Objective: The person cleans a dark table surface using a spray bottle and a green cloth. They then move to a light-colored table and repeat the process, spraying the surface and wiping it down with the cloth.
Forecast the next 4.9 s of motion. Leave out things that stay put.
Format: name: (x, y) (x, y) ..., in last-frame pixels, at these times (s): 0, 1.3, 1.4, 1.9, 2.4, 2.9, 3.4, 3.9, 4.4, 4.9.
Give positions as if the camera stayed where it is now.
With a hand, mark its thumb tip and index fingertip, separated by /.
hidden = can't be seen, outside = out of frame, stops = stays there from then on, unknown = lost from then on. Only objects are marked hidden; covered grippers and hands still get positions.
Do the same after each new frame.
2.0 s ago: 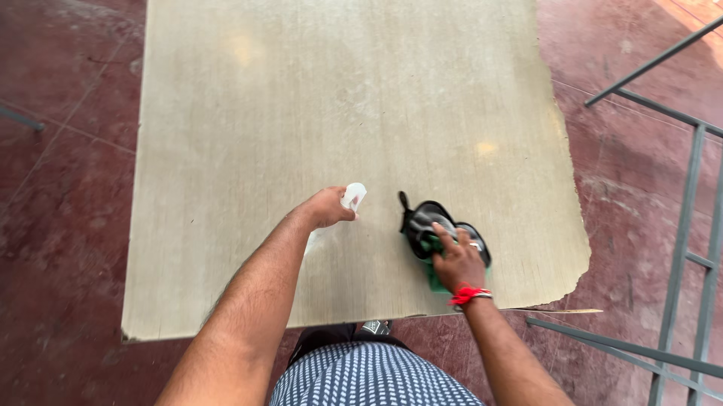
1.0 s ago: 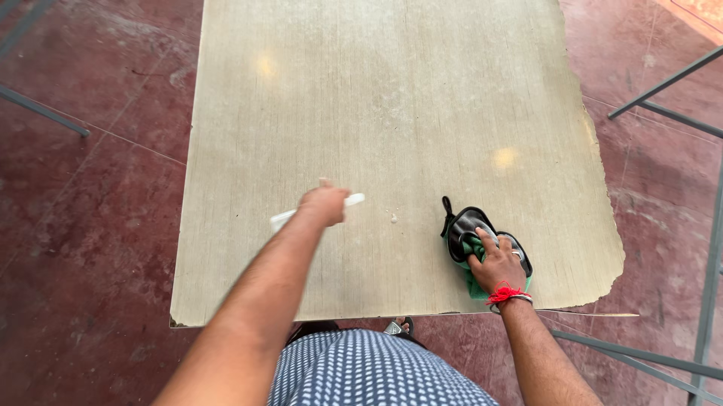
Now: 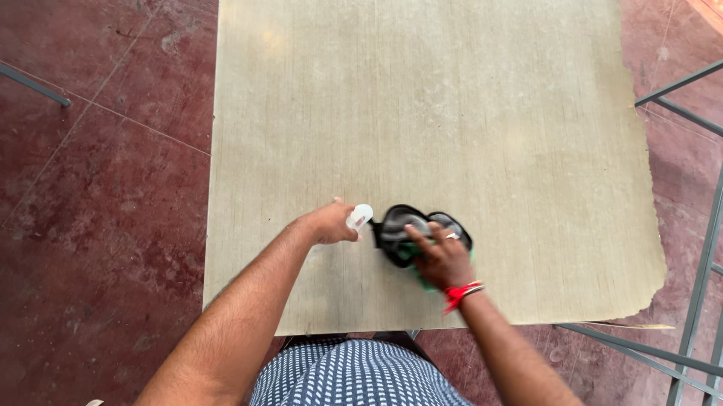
white spray bottle: (355, 220) (300, 224) (289, 229) (331, 245) (332, 243) (337, 248) (338, 248) (302, 253) (299, 252) (299, 242)
green and black cleaning cloth: (420, 239) (469, 256) (472, 255) (472, 266) (447, 268) (438, 288) (403, 295) (424, 294) (374, 294) (360, 288)
left hand: (357, 240)/(356, 212) (300, 245)/(300, 215) (290, 249)/(289, 217) (327, 262)/(336, 230) (325, 265)/(339, 234) (328, 267)/(346, 238) (329, 266)/(344, 238) (296, 272)/(304, 240) (304, 262)/(298, 224) (309, 250)/(300, 214)
right hand: (418, 255)/(410, 225) (468, 270)/(461, 241) (468, 269)/(465, 238) (453, 277)/(472, 250) (436, 275)/(443, 245) (421, 290)/(434, 268) (385, 306)/(391, 279) (405, 299)/(421, 273) (366, 308)/(362, 278) (355, 302)/(352, 274)

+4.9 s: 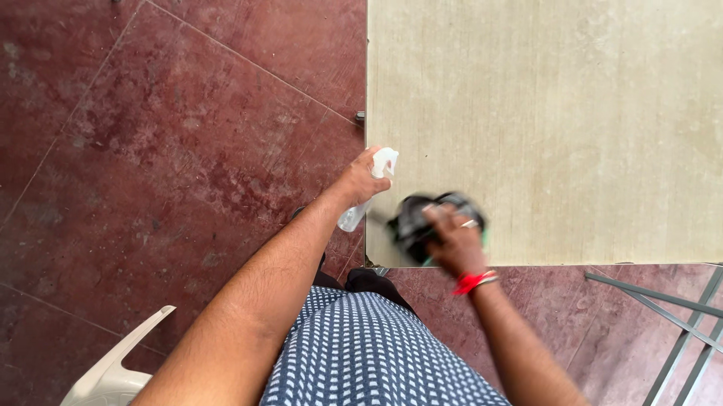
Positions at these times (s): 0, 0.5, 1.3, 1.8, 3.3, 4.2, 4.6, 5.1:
white spray bottle: (377, 175) (373, 179) (384, 191) (393, 181) (349, 158) (360, 153) stops
green and black cleaning cloth: (436, 227) (429, 177) (419, 213) (472, 265) (448, 283) (443, 207) (405, 214) (403, 213)
left hand: (390, 183)/(378, 145) (393, 190)/(366, 144) (397, 207)/(385, 166) (385, 201)/(396, 172) (357, 175)/(376, 157) (372, 166)/(370, 132) stops
right hand: (430, 240)/(430, 212) (412, 184)/(418, 158) (395, 226)/(399, 200) (455, 267)/(474, 245) (431, 285)/(446, 263) (433, 211)/(432, 186) (392, 226)/(393, 200) (396, 225)/(390, 201)

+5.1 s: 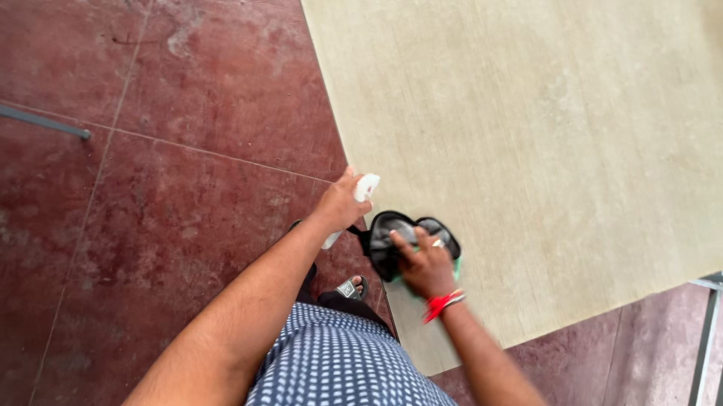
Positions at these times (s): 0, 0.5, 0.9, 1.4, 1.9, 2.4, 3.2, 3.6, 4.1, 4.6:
white spray bottle: (360, 195) (374, 177) (374, 175) (380, 178) (378, 179) (375, 181) (381, 189) (362, 169) (346, 167) (371, 167)
green and black cleaning cloth: (410, 244) (446, 214) (452, 190) (480, 193) (488, 203) (455, 181) (476, 218) (469, 242) (459, 248) (460, 252)
left hand: (370, 204)/(365, 172) (375, 193)/(377, 165) (374, 194)/(376, 161) (372, 195)/(383, 166) (371, 197)/(381, 167) (369, 199)/(378, 169) (370, 206)/(380, 187) (366, 176)/(386, 164) (359, 172)/(364, 167) (359, 186)/(377, 165)
right hand: (406, 256)/(394, 235) (431, 225)/(441, 196) (441, 196)/(452, 168) (472, 198)/(486, 177) (480, 211)/(482, 186) (456, 188)/(446, 162) (466, 229)/(475, 201) (457, 248)/(469, 221) (445, 254)/(457, 229) (445, 259)/(458, 233)

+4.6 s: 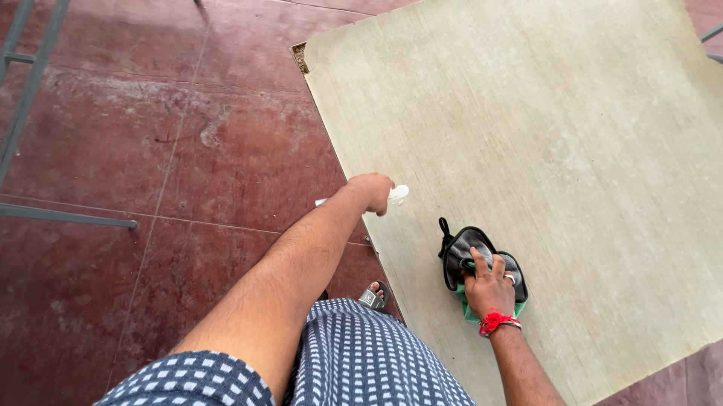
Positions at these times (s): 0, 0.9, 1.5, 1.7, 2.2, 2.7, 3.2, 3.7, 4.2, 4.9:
white spray bottle: (384, 195) (366, 182) (361, 181) (362, 184) (356, 183) (356, 174) (363, 186) (360, 174) (357, 180) (366, 182)
green and black cleaning cloth: (480, 267) (428, 259) (405, 216) (426, 206) (404, 186) (430, 245) (432, 215) (466, 194) (444, 180) (406, 213)
left hand: (376, 212)/(389, 194) (357, 196)/(361, 175) (354, 198)/(357, 176) (355, 201)/(358, 177) (360, 195)/(359, 166) (355, 191)/(354, 164) (360, 204)/(361, 177) (357, 192)/(359, 165) (355, 199)/(355, 168) (360, 202)/(364, 179)
right hand: (467, 276)/(474, 249) (419, 275)/(408, 248) (399, 231)/(383, 210) (427, 214)/(406, 196) (399, 197)/(382, 173) (433, 259)/(413, 243) (429, 228)/(422, 201) (452, 197)/(464, 174) (430, 181)/(439, 154) (410, 223)/(391, 200)

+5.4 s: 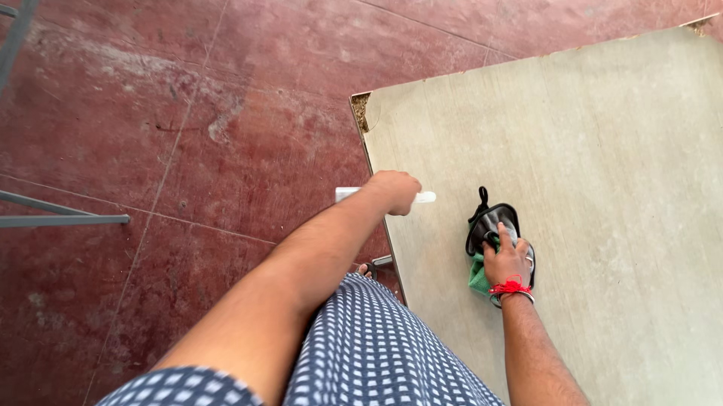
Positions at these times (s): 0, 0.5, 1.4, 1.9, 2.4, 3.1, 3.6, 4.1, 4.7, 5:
white spray bottle: (393, 196) (401, 192) (384, 176) (385, 182) (384, 194) (386, 200) (392, 192) (415, 191) (412, 196) (386, 198)
green and black cleaning cloth: (498, 245) (503, 247) (459, 220) (445, 235) (462, 205) (430, 191) (444, 236) (490, 217) (505, 225) (493, 215)
left hand: (400, 206)/(408, 200) (409, 199)/(413, 196) (377, 188)/(385, 169) (379, 196)/(386, 171) (390, 207)/(387, 174) (391, 213)/(397, 184) (392, 207)/(397, 177) (413, 208)/(421, 183) (403, 212)/(416, 187) (382, 213)/(392, 192)
right hand: (484, 245)/(502, 224) (487, 248)/(506, 226) (455, 230)/(444, 202) (437, 247)/(429, 218) (448, 210)/(454, 184) (417, 204)/(409, 177) (439, 251)/(433, 224) (482, 227)/(486, 192) (491, 229)/(505, 205) (478, 216)/(496, 196)

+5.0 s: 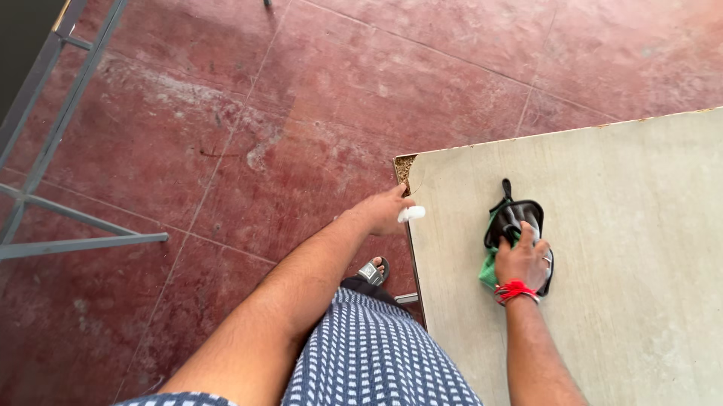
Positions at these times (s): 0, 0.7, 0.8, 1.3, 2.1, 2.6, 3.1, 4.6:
white spray bottle: (408, 214) (421, 204) (419, 210) (415, 213) (410, 205) (411, 197) (467, 219) (417, 190)
green and black cleaning cloth: (516, 242) (474, 238) (489, 235) (464, 221) (528, 253) (548, 297) (543, 321) (515, 282)
left hand: (402, 230)/(415, 209) (418, 216)/(430, 194) (415, 220)/(426, 199) (404, 225)/(420, 208) (401, 221)/(412, 200) (408, 213)/(419, 193) (466, 231)/(488, 229) (424, 195)/(441, 181)
right hand: (500, 241)/(521, 223) (465, 252)/(464, 226) (482, 246)/(476, 219) (457, 234)/(448, 210) (514, 244)/(536, 230) (531, 298)/(554, 279) (528, 315)/(553, 303) (508, 288)/(509, 262)

